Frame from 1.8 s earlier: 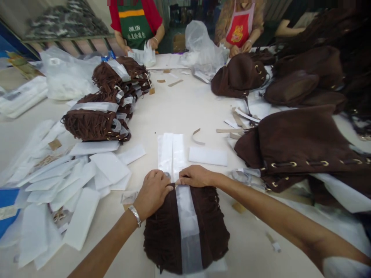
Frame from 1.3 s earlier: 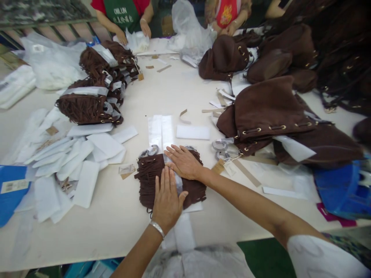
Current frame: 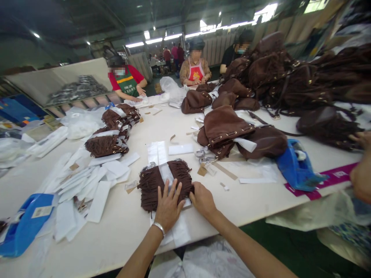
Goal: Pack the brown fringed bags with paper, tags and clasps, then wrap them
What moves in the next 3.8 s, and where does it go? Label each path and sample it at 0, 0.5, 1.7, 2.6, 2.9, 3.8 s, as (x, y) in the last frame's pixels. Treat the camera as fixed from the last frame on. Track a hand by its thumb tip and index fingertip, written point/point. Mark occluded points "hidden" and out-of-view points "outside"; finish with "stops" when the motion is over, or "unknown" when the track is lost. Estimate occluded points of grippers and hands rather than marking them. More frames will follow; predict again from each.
white paper wrapping strip: (167, 176) (165, 175) (163, 181) (164, 187) stops
left hand: (182, 200)/(182, 184) (182, 200)/(180, 184) (166, 192)/(159, 179) (160, 185)/(162, 187) (162, 183)/(164, 186) (163, 179)/(164, 183)
right hand: (193, 192)/(191, 186) (193, 193)/(191, 192) (162, 174)/(167, 175) (164, 176)/(169, 177) (164, 174)/(169, 175) (163, 185)/(169, 188)

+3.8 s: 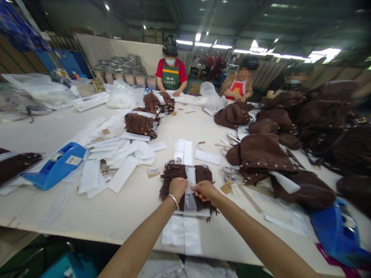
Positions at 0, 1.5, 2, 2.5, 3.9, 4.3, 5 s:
white paper wrapping strip: (190, 189) hidden hidden (193, 187) (191, 181) stops

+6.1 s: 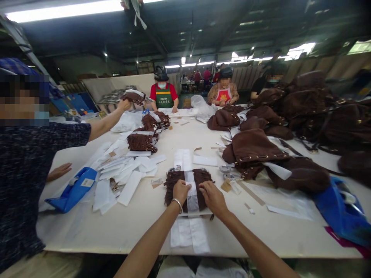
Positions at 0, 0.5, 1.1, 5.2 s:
left hand: (189, 182)/(187, 184) (191, 196)/(186, 182) (188, 197)/(182, 184) (254, 169)/(267, 173)
right hand: (202, 188)/(200, 187) (197, 187)/(198, 175) (197, 182)/(199, 173) (273, 142)/(271, 139)

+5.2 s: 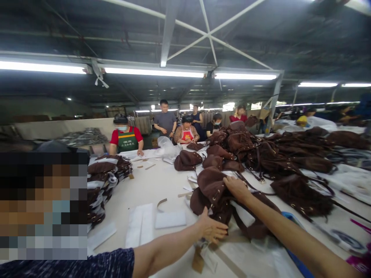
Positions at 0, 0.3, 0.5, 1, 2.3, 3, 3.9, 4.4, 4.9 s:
brown fringed bag: (217, 192) (230, 173) (236, 161) (257, 184) hidden hidden hidden hidden hidden
left hand: (219, 227)/(233, 229) (209, 206)/(202, 215) (192, 194)/(198, 192) outside/(160, 253) unknown
right hand: (227, 185)/(226, 183) (238, 154)/(236, 153) (249, 141)/(247, 138) (260, 143)/(252, 140) unknown

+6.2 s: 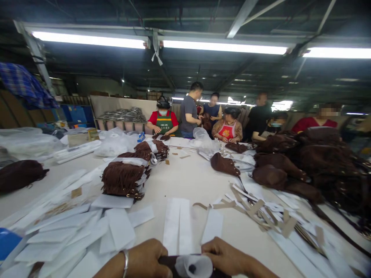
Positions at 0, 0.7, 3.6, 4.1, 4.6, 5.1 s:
brown fringed bag: (188, 269) outside outside outside outside outside
left hand: outside/(162, 277) outside unknown
right hand: (203, 263)/(212, 268) (201, 251)/(210, 258) outside outside outside outside

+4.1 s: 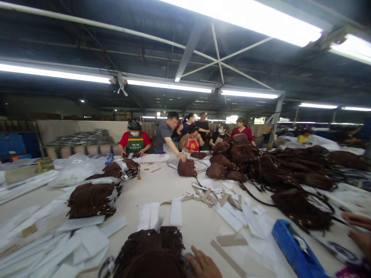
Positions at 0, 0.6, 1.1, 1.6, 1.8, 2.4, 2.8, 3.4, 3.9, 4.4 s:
brown fringed bag: (152, 255) (148, 273) (152, 262) (149, 271) (148, 272) (147, 274) (146, 276) (146, 270) (148, 272) (145, 271)
right hand: (191, 273)/(190, 257) outside/(175, 270) (193, 256)/(191, 253) (161, 252)/(159, 243) (161, 257)/(154, 241) outside/(161, 255) (167, 268)/(162, 254) (167, 269)/(164, 241) (164, 266)/(161, 236) outside/(144, 272)

